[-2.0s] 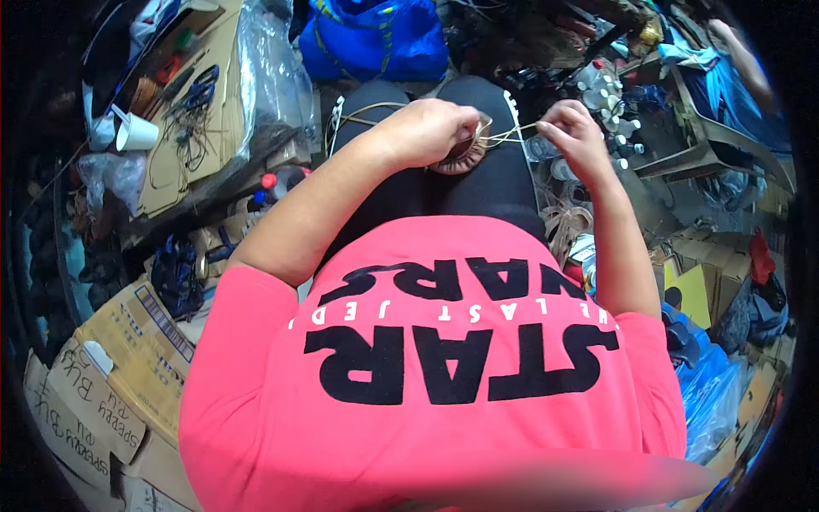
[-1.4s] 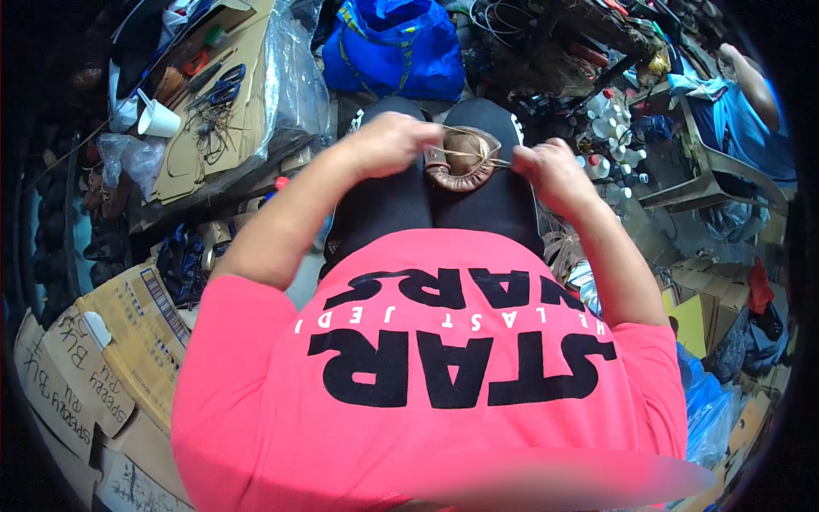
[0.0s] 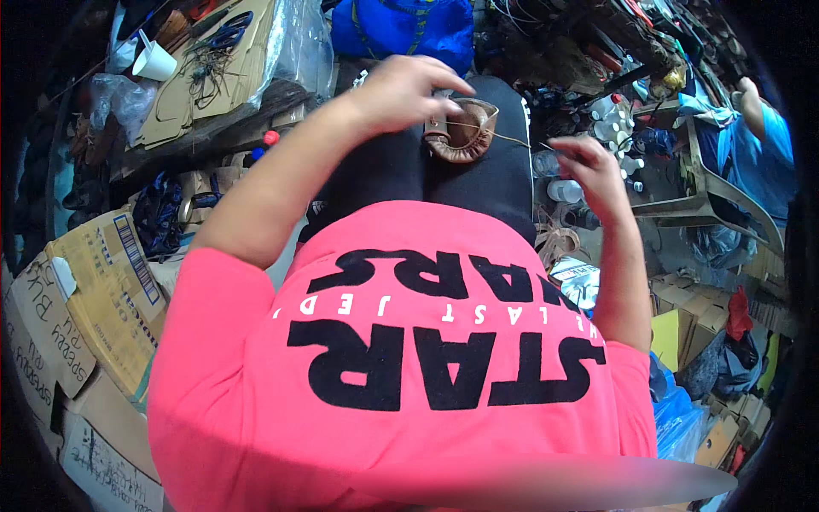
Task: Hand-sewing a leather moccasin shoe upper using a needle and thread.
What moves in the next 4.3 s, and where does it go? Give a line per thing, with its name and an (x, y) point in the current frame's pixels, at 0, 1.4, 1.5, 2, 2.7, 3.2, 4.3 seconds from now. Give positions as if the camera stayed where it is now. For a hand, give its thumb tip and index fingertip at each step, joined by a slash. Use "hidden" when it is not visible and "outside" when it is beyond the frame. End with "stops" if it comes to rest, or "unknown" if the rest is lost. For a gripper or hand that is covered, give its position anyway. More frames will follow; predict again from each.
brown leather moccasin upper: (461, 131) (454, 147) (455, 147) (456, 144) (458, 133) stops
tan sewing thread: (493, 133) (473, 142) (474, 142) (478, 139) (454, 115) (441, 110) (506, 156)
metal sewing needle: (541, 143) (479, 142) (480, 142) (489, 141) hidden hidden (517, 135)
left hand: (453, 106)/(464, 87) (474, 136)/(489, 133) (472, 135)/(487, 131) (466, 139)/(476, 132) (381, 47)/(399, 54) (382, 42)/(388, 66) (484, 123)/(487, 120)
right hand: (560, 162)/(552, 142) (497, 148)/(489, 141) (497, 149)/(490, 140) (501, 142)/(499, 136) (551, 112)/(537, 113) (574, 145)/(558, 163) (536, 157)/(532, 149)

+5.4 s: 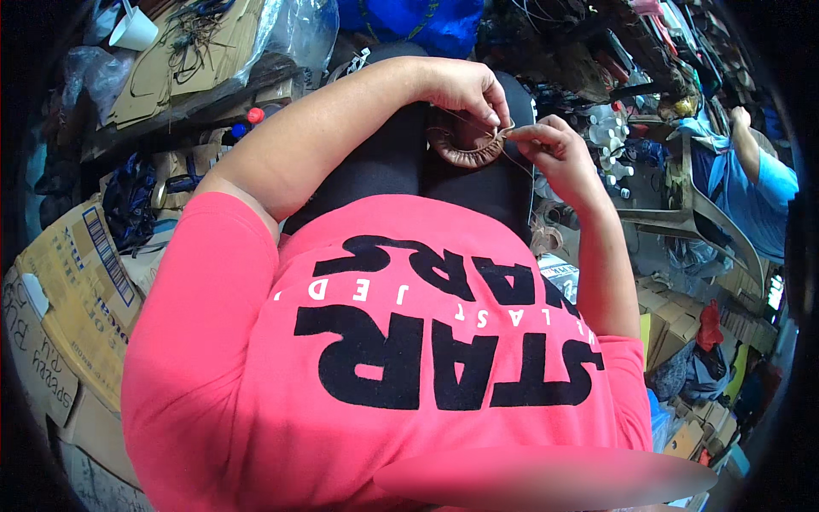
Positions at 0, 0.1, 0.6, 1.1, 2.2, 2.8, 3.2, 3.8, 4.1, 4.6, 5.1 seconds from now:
brown leather moccasin upper: (467, 138) (467, 139) (469, 137) (470, 132) (471, 131) (475, 134) (476, 134) (474, 141) (482, 138) (479, 137) (485, 140)
tan sewing thread: (514, 160) (515, 160) (515, 152) (521, 135) (470, 131) (480, 128) (481, 131) (497, 143) (491, 139) (492, 133) (495, 142)
left hand: (493, 128)/(502, 128) (492, 130)/(502, 130) (476, 122)/(486, 111) (438, 19)/(474, 50) (417, 129)/(429, 123) (455, 120)/(473, 118) (457, 123)/(474, 121) (464, 116)/(484, 121) (460, 134)/(475, 127) (459, 119)/(472, 118) (470, 122)/(468, 116)
right hand: (524, 148)/(513, 136) (524, 146)/(512, 134) (522, 140)/(518, 135) (579, 117)/(559, 114) (517, 157)/(509, 140) (519, 148)/(504, 137) (517, 149)/(504, 137) (515, 145)/(501, 136) (511, 154)/(501, 137) (508, 147)/(499, 132) (503, 141)/(506, 137)

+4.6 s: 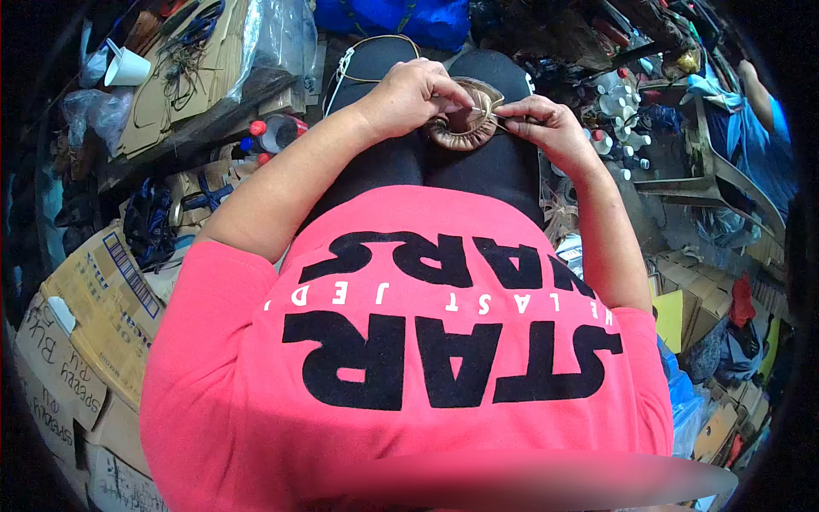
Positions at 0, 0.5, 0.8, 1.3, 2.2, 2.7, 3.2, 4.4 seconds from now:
brown leather moccasin upper: (467, 118) (472, 120) (478, 119) (484, 123) (470, 116) (470, 116) (470, 116) (457, 125)
tan sewing thread: (489, 114) (493, 123) (501, 123) (507, 132) (481, 112) (509, 137) (480, 110) (494, 115)
metal sewing needle: (493, 114) (491, 115) (509, 116) (514, 118) hidden hidden hidden (497, 120)
left hand: (453, 104)/(466, 101) (464, 105)/(461, 99) (462, 110)/(463, 102) (470, 110)/(471, 105) (378, 94)/(385, 89) (465, 92)/(454, 131) unknown
right hand: (508, 126)/(496, 111) (502, 121)/(505, 116) (517, 131)/(522, 128) (527, 153)/(530, 151) (536, 131)/(536, 126) (548, 75)/(526, 92) (672, 261)/(673, 260) (515, 134)/(504, 125)

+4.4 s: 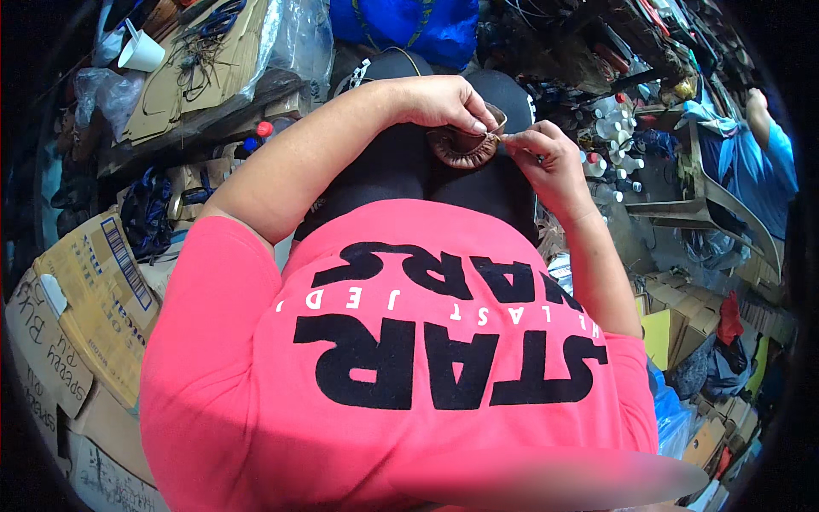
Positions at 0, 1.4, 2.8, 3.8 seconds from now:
tan sewing thread: (496, 133) (509, 132) (450, 100) (512, 149)
metal sewing needle: (499, 138) hidden hidden (533, 160)
left hand: (483, 135)/(493, 131) (426, 30)/(462, 62) (449, 165)/(457, 147) (491, 130)/(485, 123)
right hand: (515, 153)/(506, 143) (580, 113)/(570, 127) (493, 133)/(502, 127) (549, 173)/(545, 171)

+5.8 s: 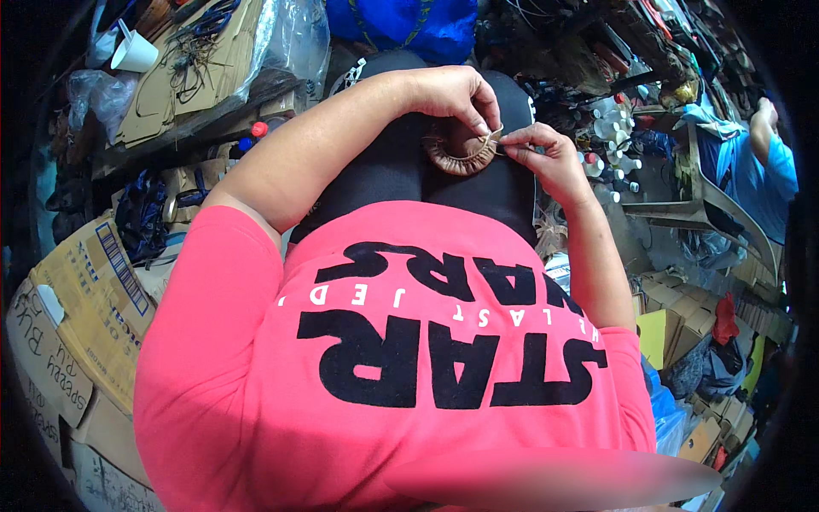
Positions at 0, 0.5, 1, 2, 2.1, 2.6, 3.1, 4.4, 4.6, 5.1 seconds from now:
tan sewing thread: (496, 146) (478, 138) (479, 136) (378, 87) (377, 85) (475, 138) (477, 140) (510, 153) (512, 162) (384, 85)
metal sewing needle: (496, 142) (493, 145) (488, 145) (488, 143) (489, 141) (489, 140) (490, 141) (518, 145) (518, 145) hidden
left hand: (482, 136)/(494, 131) (466, 112)/(489, 102) (446, 132)/(459, 128) (471, 141)/(473, 135) (474, 132)/(466, 127) (448, 137)/(454, 129) (451, 139)/(459, 132) (474, 134)/(479, 131) (478, 141)/(480, 138) (464, 139)/(467, 133)
right hand: (511, 151)/(505, 140) (505, 159)/(500, 144) (510, 173)/(497, 153) (510, 160)/(494, 143) (510, 159)/(495, 142) (510, 157)/(495, 140) (507, 160)/(494, 141) (533, 179)/(537, 173) (534, 186)/(537, 184) (511, 145)/(505, 140)

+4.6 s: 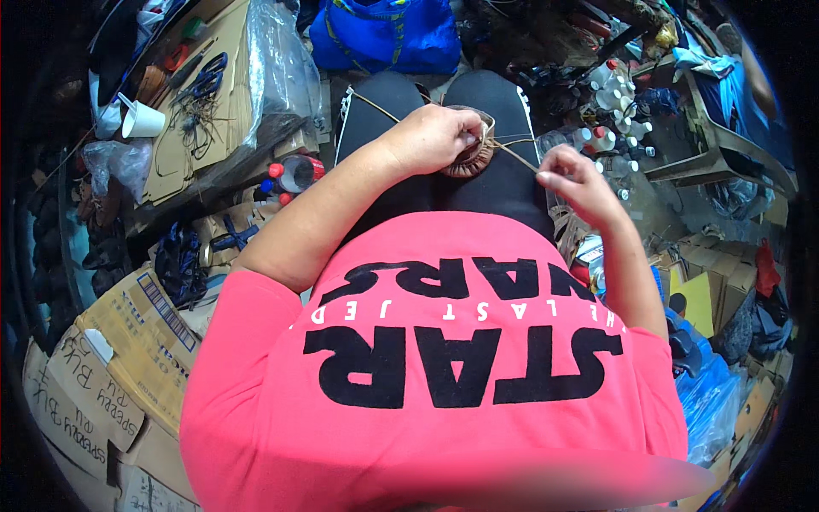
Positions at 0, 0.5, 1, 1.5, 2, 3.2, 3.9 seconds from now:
tan sewing thread: (512, 154) (372, 110) (437, 123) (486, 136) (486, 135) (480, 143) (493, 150)
left hand: (474, 141)/(476, 137) (461, 142)/(463, 136) (344, 101)/(346, 102) (223, 99)/(220, 89) (413, 114)/(425, 92) (468, 148)/(482, 142) (443, 144)/(440, 123)
right hand: (539, 172)/(543, 169) (507, 137)/(500, 133) (574, 96)/(563, 96) (603, 168)/(597, 157) (562, 154)/(552, 139) (510, 145)/(495, 145) (514, 125)/(506, 137)

